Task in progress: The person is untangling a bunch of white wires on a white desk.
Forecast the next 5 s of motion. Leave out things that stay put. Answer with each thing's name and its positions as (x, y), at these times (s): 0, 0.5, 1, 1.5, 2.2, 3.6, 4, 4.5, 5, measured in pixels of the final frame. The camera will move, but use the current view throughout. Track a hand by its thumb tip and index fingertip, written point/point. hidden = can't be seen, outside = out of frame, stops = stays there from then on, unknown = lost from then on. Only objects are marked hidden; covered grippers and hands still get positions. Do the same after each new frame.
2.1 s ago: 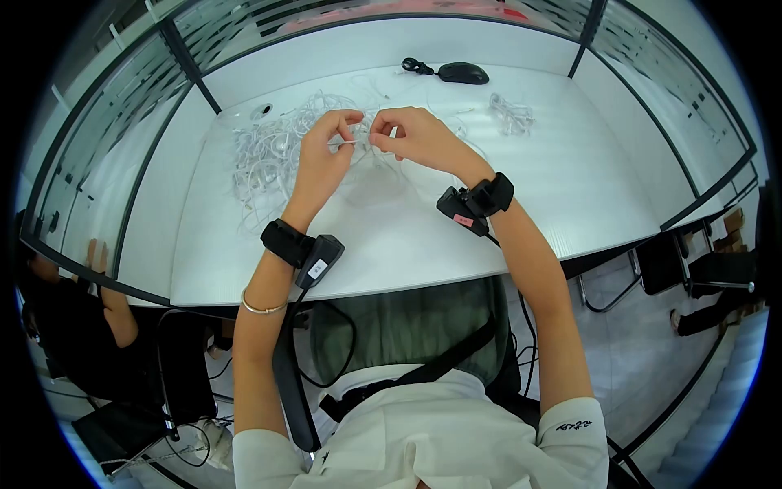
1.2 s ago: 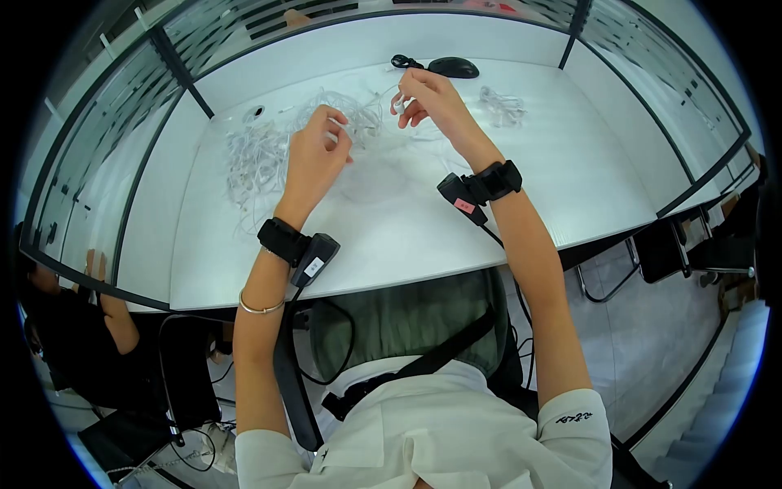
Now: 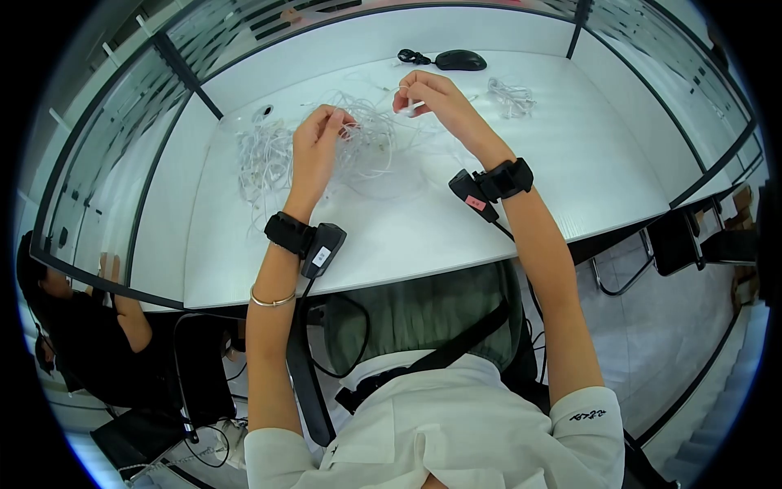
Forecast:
left hand: (340, 113)/(349, 123) (359, 129)/(361, 125) (347, 123)/(349, 120) (336, 112)/(338, 111) (338, 109)/(338, 108) (360, 130)/(358, 115) (365, 135)/(361, 116) (358, 125)/(358, 121) (354, 122)/(352, 116)
right hand: (405, 86)/(402, 95) (408, 81)/(399, 93) (383, 114)/(384, 122) (395, 112)/(407, 113) (396, 89)/(413, 102) (376, 140)/(384, 138) (380, 136)/(385, 135) (377, 122)/(402, 132) (370, 123)/(377, 123)

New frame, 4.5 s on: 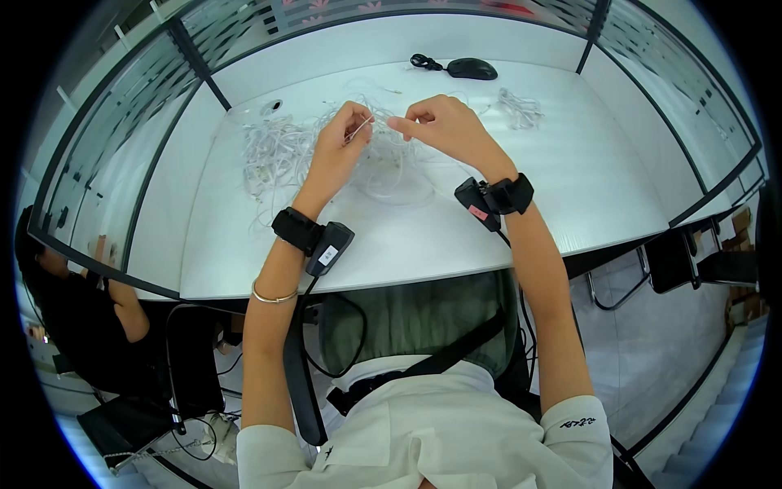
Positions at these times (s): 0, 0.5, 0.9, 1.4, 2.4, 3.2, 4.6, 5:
left hand: (370, 127)/(370, 122) (367, 123)/(365, 117) (370, 124)/(370, 120) (353, 113)/(353, 110) (354, 111)/(350, 106) (358, 120)/(360, 126) (369, 127)/(369, 127) (361, 122)/(365, 118)
right hand: (391, 124)/(414, 136) (383, 125)/(390, 126) (380, 118)/(382, 113) (384, 124)/(377, 119) (375, 116)/(372, 120) (373, 138)/(388, 142) (380, 129)/(379, 117) (380, 131)/(384, 120)

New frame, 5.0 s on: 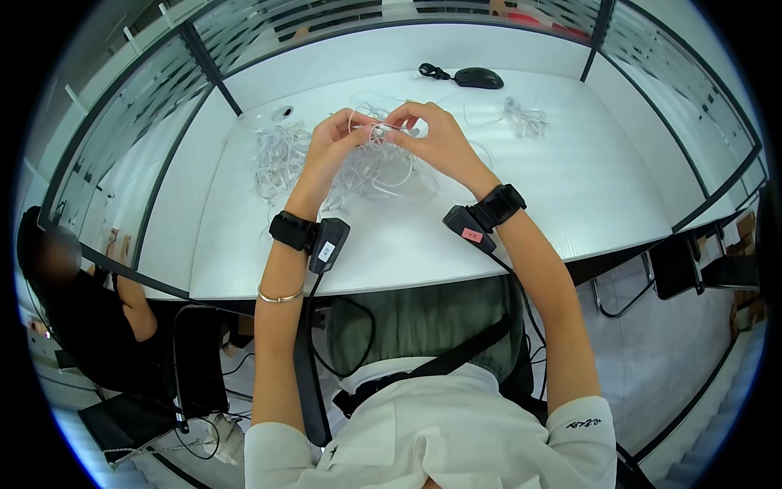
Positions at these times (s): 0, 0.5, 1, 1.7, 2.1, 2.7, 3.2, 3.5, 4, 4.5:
right hand: (388, 139)/(392, 128) (393, 139)/(395, 128) (393, 139)/(395, 131) (408, 127)/(406, 119) (419, 114)/(408, 116) (399, 119)/(397, 127) (396, 126)/(400, 128) (404, 125)/(411, 130) (393, 119)/(397, 120) (393, 116)/(395, 117)

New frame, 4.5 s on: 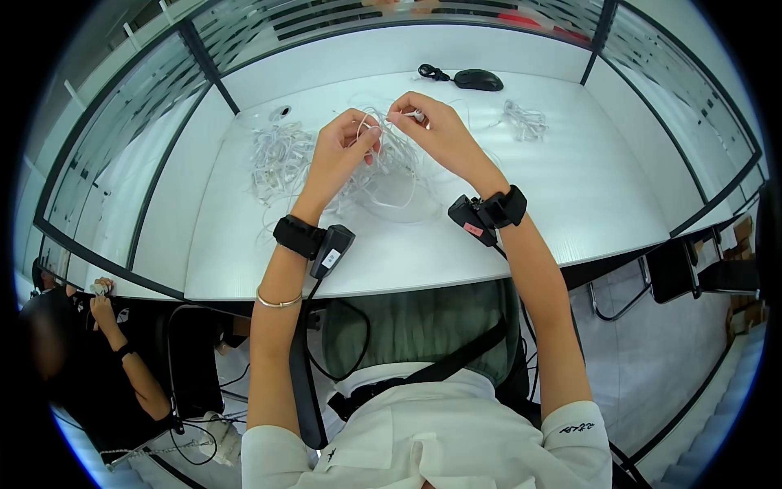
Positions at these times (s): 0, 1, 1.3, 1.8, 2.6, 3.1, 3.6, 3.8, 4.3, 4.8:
left hand: (378, 130)/(379, 130) (374, 124)/(379, 128) (370, 124)/(374, 129) (375, 126)/(375, 132) (381, 131)/(383, 122) (380, 130)/(379, 130) (386, 133)/(390, 115) (389, 137)/(393, 117) (374, 129)/(382, 116) (369, 131)/(369, 121)
right hand: (393, 118)/(395, 118) (386, 127)/(391, 127) (385, 135)/(396, 129) (403, 126)/(406, 128) (396, 118)/(393, 124) (391, 115)/(381, 110) (384, 111)/(375, 115) (383, 108)/(372, 119) (388, 105)/(375, 112) (384, 136)/(376, 118)

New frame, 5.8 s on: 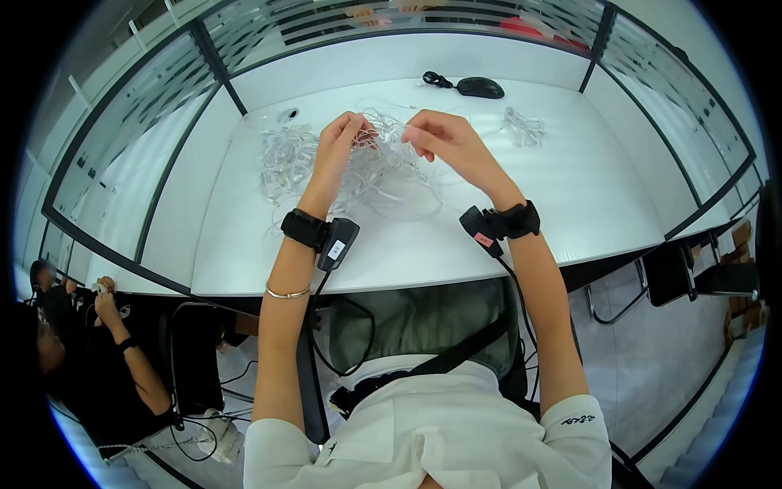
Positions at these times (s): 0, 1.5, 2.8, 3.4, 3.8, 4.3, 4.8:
tangled bunch of white earphone wires: (378, 159) (385, 157) (388, 114) (415, 136) (359, 129) (342, 134) (371, 148)
left hand: (360, 116)/(369, 130) (365, 115)/(368, 110) (235, 114)/(239, 105) (405, 151)/(419, 115) (330, 141)/(348, 104) (295, 122)/(299, 115) (372, 153)/(388, 127)
right hand: (408, 133)/(407, 145) (396, 132)/(391, 136) (543, 64)/(535, 76) (480, 72)/(467, 95) (603, 40)/(581, 21) (549, 56)/(555, 34) (429, 147)/(415, 125)

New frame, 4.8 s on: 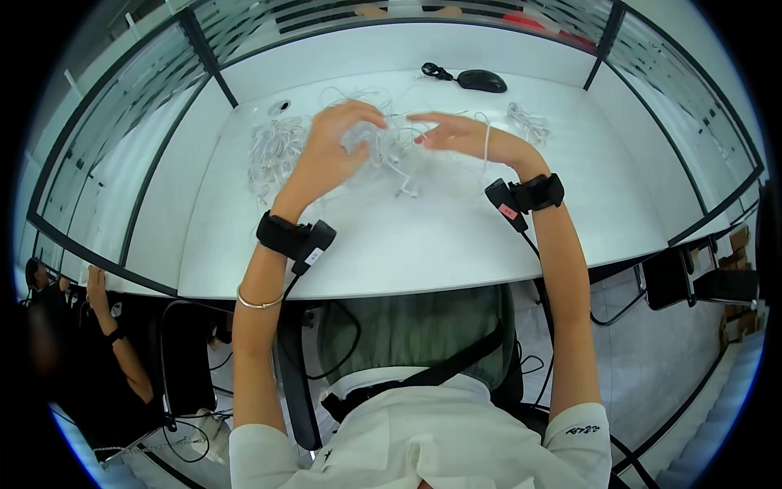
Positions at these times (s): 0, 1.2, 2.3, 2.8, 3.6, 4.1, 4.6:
tangled bunch of white earphone wires: (364, 144) (337, 136) (333, 106) (365, 130) (329, 131) (330, 135) (324, 138)
left hand: (364, 150)/(382, 122) (334, 134)/(339, 124) (295, 27)/(311, 49) (326, 41)/(303, 77) (276, 61)/(290, 50) (276, 59)/(291, 39) (241, 74)/(255, 56)
right hand: (427, 144)/(412, 120) (575, 129)/(566, 130) (407, 82)/(405, 92) (444, 65)/(434, 74) (496, 81)/(445, 116) (531, 77)/(492, 76) (566, 83)/(545, 91)

